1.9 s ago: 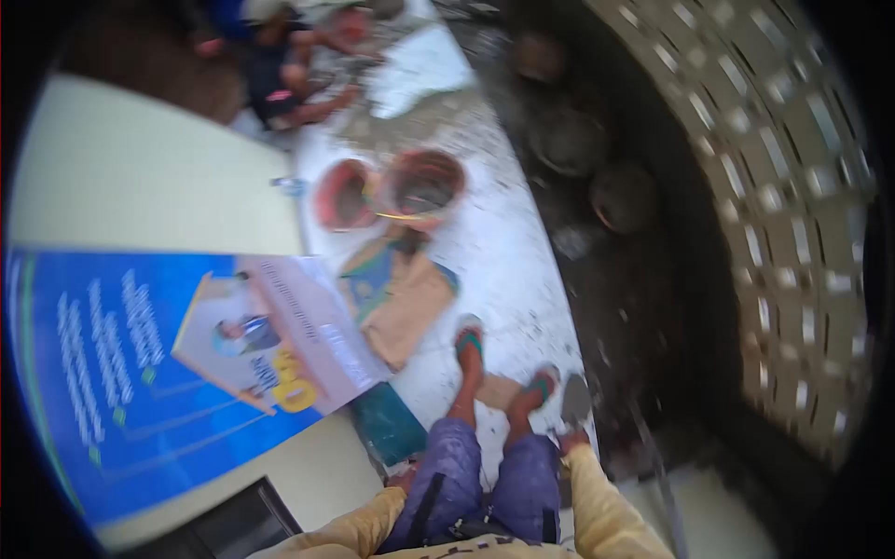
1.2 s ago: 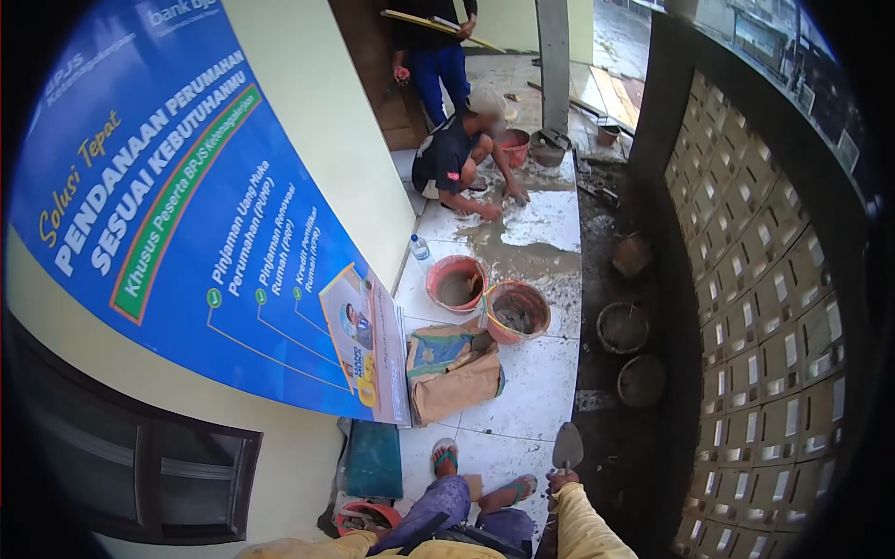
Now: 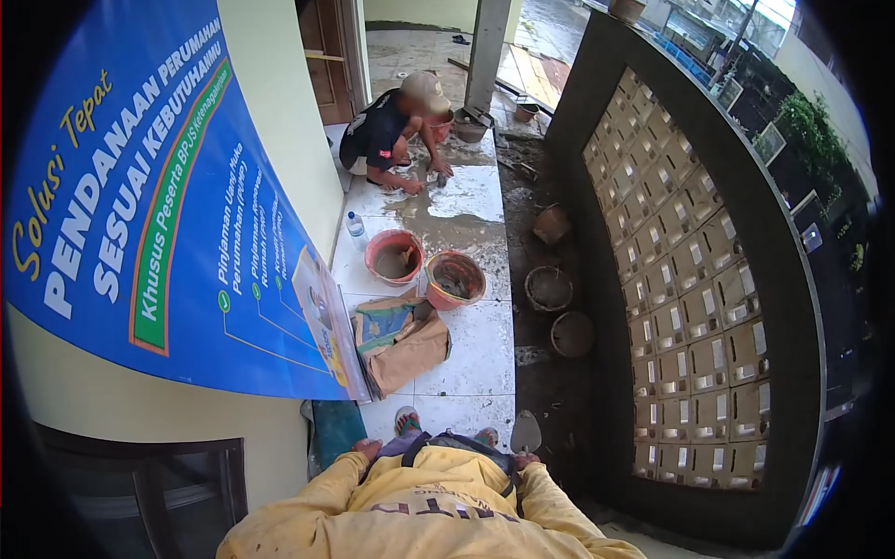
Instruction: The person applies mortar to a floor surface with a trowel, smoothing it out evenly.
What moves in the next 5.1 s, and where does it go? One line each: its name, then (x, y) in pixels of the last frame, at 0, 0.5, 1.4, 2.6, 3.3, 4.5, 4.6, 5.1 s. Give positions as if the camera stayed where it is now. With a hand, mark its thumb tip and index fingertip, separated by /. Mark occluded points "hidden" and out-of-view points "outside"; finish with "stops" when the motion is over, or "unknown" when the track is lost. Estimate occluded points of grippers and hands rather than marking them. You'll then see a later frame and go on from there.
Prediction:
left hand: (382, 440)/(376, 444) (375, 439)/(372, 444) (375, 436)/(373, 441) (380, 436)/(376, 439) (383, 429)/(380, 431) (379, 431)/(374, 432) (374, 424)/(371, 430) (370, 422)/(365, 427)

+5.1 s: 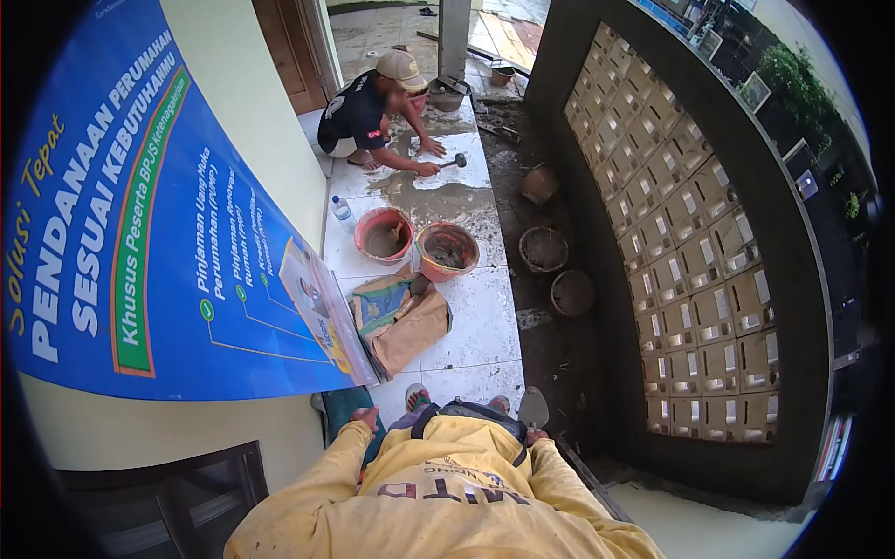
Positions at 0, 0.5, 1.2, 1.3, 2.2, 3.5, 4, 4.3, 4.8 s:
metal mortar trowel with wooden handle: hidden (532, 411) (534, 420) (537, 423) (574, 411) (566, 311) (556, 299) (560, 301) (539, 324)
left hand: (377, 406)/(374, 413) (376, 402)/(373, 406) (365, 405)/(363, 410) (365, 405)/(362, 409) (447, 405)/(437, 405) (508, 307)/(503, 302) (506, 299)/(506, 295) (509, 304)/(506, 301) (506, 313)/(502, 310)

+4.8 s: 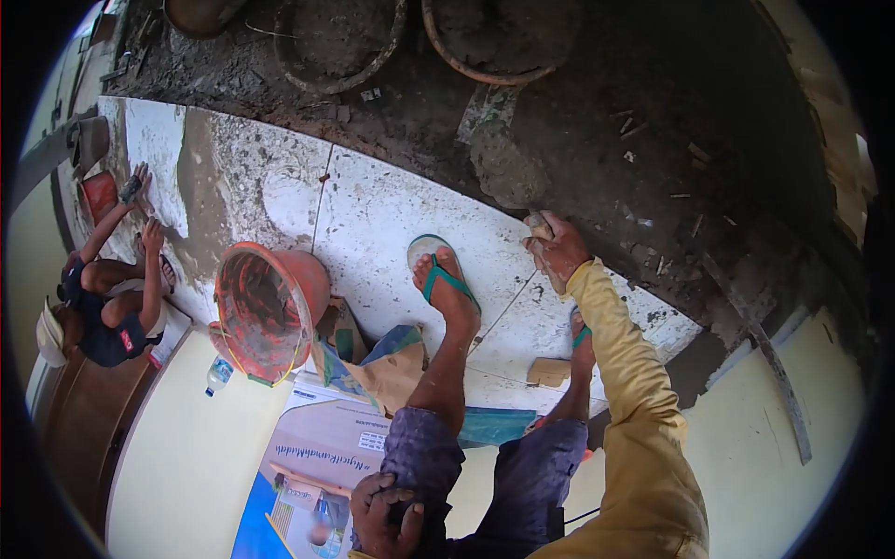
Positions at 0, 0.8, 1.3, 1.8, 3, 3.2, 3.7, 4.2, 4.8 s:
metal mortar trowel with wooden handle: (520, 191) (528, 155) (488, 136) (423, 178) (492, 171) (468, 145) (415, 164) (420, 171) (487, 215)
left hand: (416, 507)/(406, 495) (421, 506)/(413, 498) (415, 505)/(406, 495) (413, 503)/(403, 493) (423, 506)/(414, 496) (416, 503)/(407, 495) (389, 492)/(381, 483) (386, 495)/(378, 479) (409, 501)/(399, 490)
right hand: (524, 239)/(525, 224) (525, 195)/(536, 174) (491, 178)/(494, 165) (428, 217)/(437, 200) (509, 219)/(514, 190) (482, 161)/(490, 168) (414, 147)/(432, 164) (433, 160)/(455, 183) (480, 259)/(497, 250)

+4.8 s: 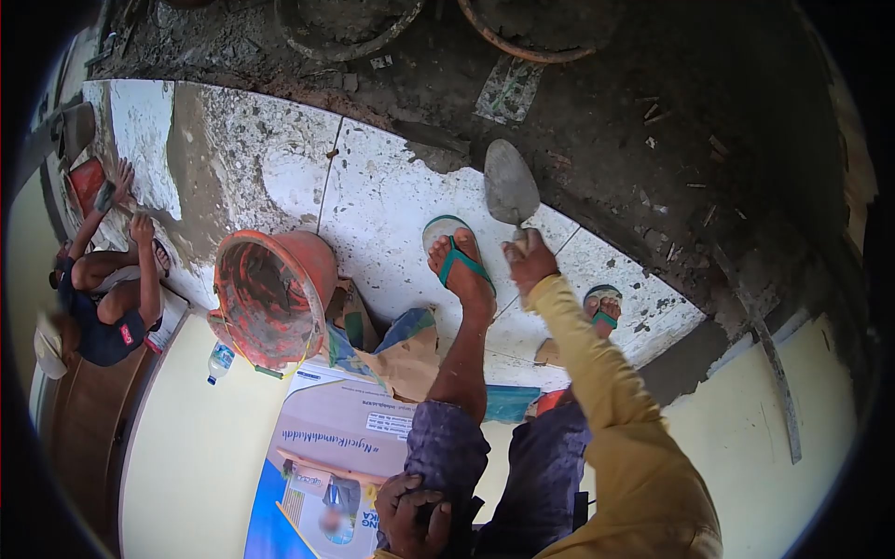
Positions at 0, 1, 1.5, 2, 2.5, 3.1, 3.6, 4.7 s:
metal mortar trowel with wooden handle: (513, 198) (460, 81) (553, 87) (574, 22) (576, 45) (453, 114) (378, 135) (616, 25)
left hand: (444, 505)/(434, 495) (422, 502)/(415, 491) (429, 503)/(421, 497) (427, 502)/(418, 495) (441, 504)/(435, 500) (431, 504)/(421, 495) (426, 505)/(422, 496) (435, 505)/(426, 498)
right hand: (505, 245)/(521, 236) (462, 149)/(475, 120) (544, 165)/(568, 138) (576, 60)/(577, 39) (573, 87)/(572, 71) (469, 171)/(476, 138) (390, 176)/(394, 157) (612, 87)/(627, 64)

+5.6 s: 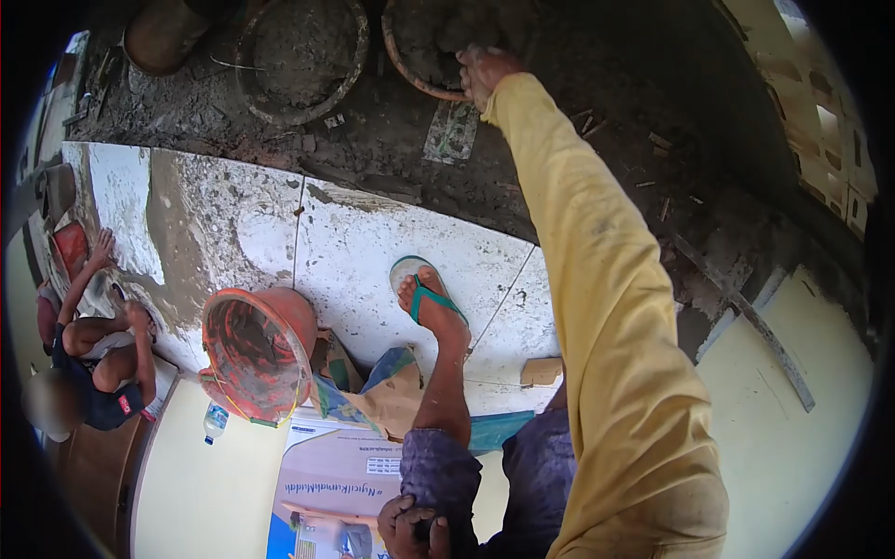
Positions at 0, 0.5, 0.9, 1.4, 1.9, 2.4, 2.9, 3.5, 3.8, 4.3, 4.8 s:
metal mortar trowel with wooden handle: (461, 50) (477, 120) (416, 165) (364, 187) (383, 202) (401, 186) (432, 211) (522, 222) (531, 55) (479, 41) (476, 47)
left hand: (439, 518)/(429, 514) (436, 519)/(425, 512) (424, 518)/(414, 511) (418, 518)/(406, 511) (426, 519)/(414, 511) (439, 524)/(429, 515) (447, 520)/(434, 512) (453, 520)/(441, 513) (442, 520)/(431, 514) (431, 516)/(420, 512) (445, 514)/(433, 511)
right hand: (462, 54)/(463, 61) (485, 177)/(487, 156) (435, 205)/(437, 170) (378, 241)/(378, 221) (405, 280)/(407, 234) (427, 224)/(429, 208) (433, 277)/(453, 232) (532, 301)/(539, 259) (536, 99)/(550, 82) (480, 61)/(478, 66) (465, 70)/(464, 71)

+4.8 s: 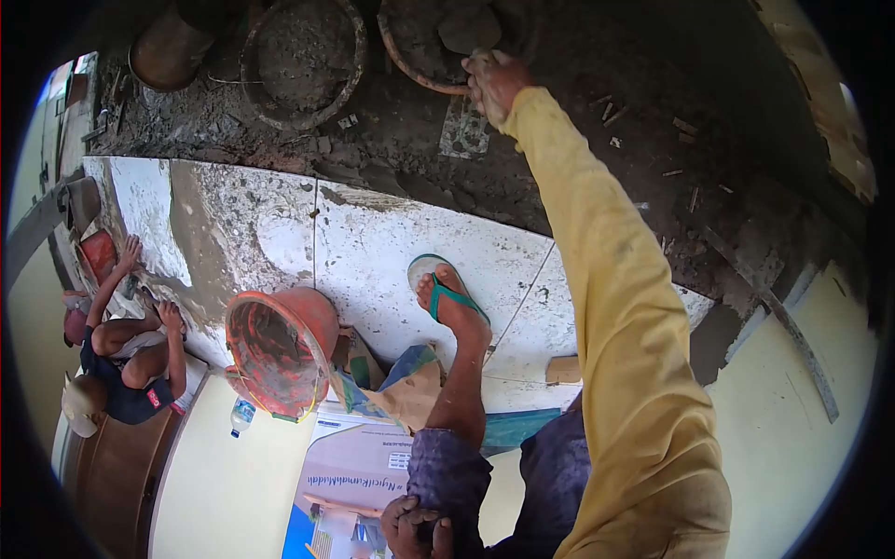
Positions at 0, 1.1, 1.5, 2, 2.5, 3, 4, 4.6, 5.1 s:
metal mortar trowel with wooden handle: (473, 38) (464, 170) (436, 173) (460, 187) (412, 190) (427, 124) (460, 127) (463, 91) (466, 46)
right hand: (462, 63)/(463, 63) (476, 217)/(485, 191) (452, 167)/(462, 180) (467, 174)/(479, 185) (424, 178)/(431, 190) (430, 120)/(425, 130) (461, 149)/(482, 146) (531, 63)/(543, 48) (491, 58)/(502, 59)

